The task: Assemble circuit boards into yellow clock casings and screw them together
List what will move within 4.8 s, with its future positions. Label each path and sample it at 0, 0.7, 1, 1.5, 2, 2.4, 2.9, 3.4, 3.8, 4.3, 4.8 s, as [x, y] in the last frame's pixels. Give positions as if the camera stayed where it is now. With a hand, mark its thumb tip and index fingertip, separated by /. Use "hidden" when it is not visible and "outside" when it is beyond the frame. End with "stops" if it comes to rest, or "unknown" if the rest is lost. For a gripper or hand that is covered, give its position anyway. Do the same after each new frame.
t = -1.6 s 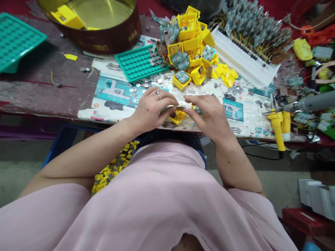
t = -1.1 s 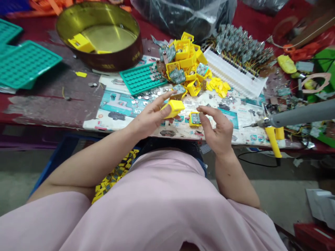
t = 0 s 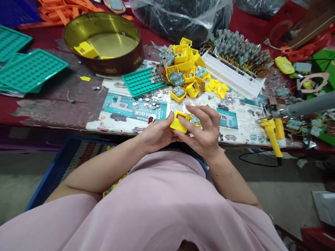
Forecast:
yellow clock casing: [181, 122] [179, 121] [179, 121] [181, 128] [182, 129] [181, 129] [181, 130] [174, 124] [171, 125] [173, 127] [177, 125]
left hand: [175, 108]/[187, 120] [172, 106]/[187, 119] [171, 108]/[187, 121] [178, 117]/[188, 127] [183, 118]/[186, 132] [181, 116]/[186, 133] [181, 117]/[185, 133] [179, 133]/[180, 104] [166, 133]/[167, 107] [161, 124]/[169, 117] [165, 125]/[169, 114]
right hand: [176, 132]/[177, 120] [194, 123]/[190, 113] [193, 123]/[186, 115] [185, 123]/[185, 116] [184, 123]/[181, 122] [185, 123]/[181, 121] [184, 123]/[180, 123] [206, 119]/[202, 117] [184, 129]/[186, 127] [168, 135]/[174, 114] [168, 138]/[180, 116]

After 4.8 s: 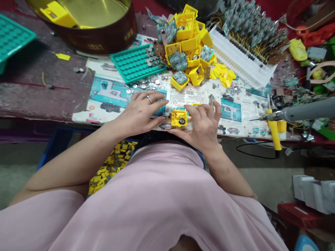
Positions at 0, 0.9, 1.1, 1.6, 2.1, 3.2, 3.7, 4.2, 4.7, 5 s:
yellow clock casing: [179, 119] [181, 117] [181, 117] [181, 117] [181, 117] [179, 97] [165, 92] [147, 97] [144, 98] [149, 110]
small grey circuit board: [178, 109] [179, 107] [183, 104] [186, 100] [183, 98] [162, 87] [151, 84] [147, 90] [143, 95] [141, 99]
left hand: [164, 117]/[168, 105] [169, 112]/[174, 115] [169, 103]/[178, 92] [180, 104]/[176, 107] [182, 99]/[179, 99] [163, 93]/[156, 98] [162, 87]/[160, 78] [147, 95]/[153, 90] [143, 94]/[153, 91] [145, 112]/[151, 100]
right hand: [169, 132]/[181, 108] [180, 112]/[178, 97] [185, 110]/[184, 97] [185, 107]/[186, 95] [187, 101]/[184, 98] [172, 107]/[174, 84] [163, 71]/[165, 76] [175, 102]/[177, 104] [174, 103]/[175, 104] [156, 134]/[159, 94]

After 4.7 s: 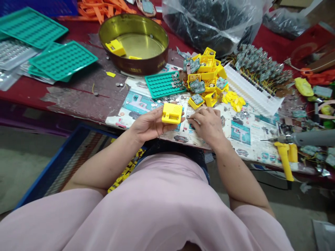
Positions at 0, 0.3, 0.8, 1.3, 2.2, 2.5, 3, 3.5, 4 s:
yellow clock casing: [172, 114] [175, 123] [165, 148] [138, 100] [146, 95] [140, 90] [134, 88] [136, 87] [138, 89]
left hand: [170, 110]/[176, 108] [171, 124]/[174, 115] [168, 156]/[178, 136] [149, 103]/[146, 92] [159, 107]/[153, 86] [154, 101]/[147, 83] [150, 99]/[141, 83] [155, 99]/[145, 82] [154, 100]/[145, 84]
right hand: [189, 119]/[189, 120] [175, 144]/[183, 111] [168, 164]/[163, 139] [172, 81]/[175, 85] [160, 96]/[158, 99] [171, 69]/[170, 75] [164, 67]/[169, 72] [149, 87]/[151, 93] [170, 66]/[177, 72]

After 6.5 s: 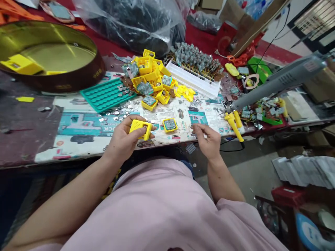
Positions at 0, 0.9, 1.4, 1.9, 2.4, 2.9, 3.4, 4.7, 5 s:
yellow clock casing: [141, 129] [144, 120] [146, 121] [126, 122] [143, 124] [147, 126] [152, 127] [138, 122] [137, 123]
small yellow battery cover: hidden [189, 95] [177, 121] [165, 122] [149, 122] [153, 123] [157, 126] [144, 121] [144, 122]
left hand: [151, 128]/[142, 121] [149, 122]/[145, 113] [151, 123]/[147, 116] [129, 121]/[127, 114] [140, 122]/[143, 115] [145, 126]/[148, 117] [148, 129]/[151, 120] [146, 119]/[138, 115] [144, 119]/[137, 116]
right hand: [195, 129]/[191, 128] [187, 93]/[187, 90] [176, 120]/[173, 118] unknown

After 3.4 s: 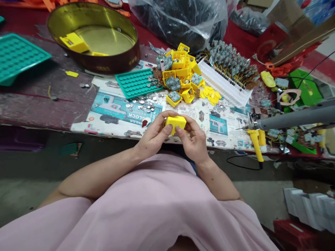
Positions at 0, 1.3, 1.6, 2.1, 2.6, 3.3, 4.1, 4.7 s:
yellow clock casing: [176, 125] [164, 117] [163, 117] [166, 117] [161, 114] [162, 117] stops
small grey circuit board: hidden [175, 134] [174, 134] [178, 134] [181, 126] [175, 128] [175, 131] [176, 133]
small yellow battery cover: [181, 125] [171, 117] [170, 117] [171, 117] [167, 113] [168, 117] stops
left hand: [173, 126]/[176, 117] [174, 115]/[165, 109] [171, 115]/[164, 110] [163, 111]/[170, 107] [155, 110]/[168, 106] [172, 121]/[164, 107] [170, 121]/[168, 109] [166, 120]/[169, 109]
right hand: [176, 129]/[176, 118] [178, 133]/[177, 137] [176, 136]/[176, 136] [177, 138]/[180, 139] [185, 134]/[185, 129] [178, 138]/[179, 129] [181, 135]/[176, 131] [182, 134]/[184, 125]

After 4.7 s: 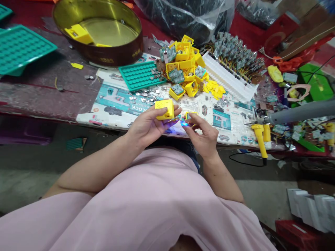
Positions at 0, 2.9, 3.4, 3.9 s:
yellow clock casing: [164, 109] [166, 125] stops
small grey circuit board: [178, 125] [167, 138] stops
grey electric screwdriver: [303, 113] [235, 52] [228, 54] [201, 63]
left hand: [169, 110]/[171, 100] [169, 76]/[175, 74] [158, 100]/[156, 103] [165, 113]/[172, 109]
right hand: [184, 126]/[186, 116] [191, 60]/[217, 37] [192, 58]/[213, 37] [199, 60]/[188, 100]

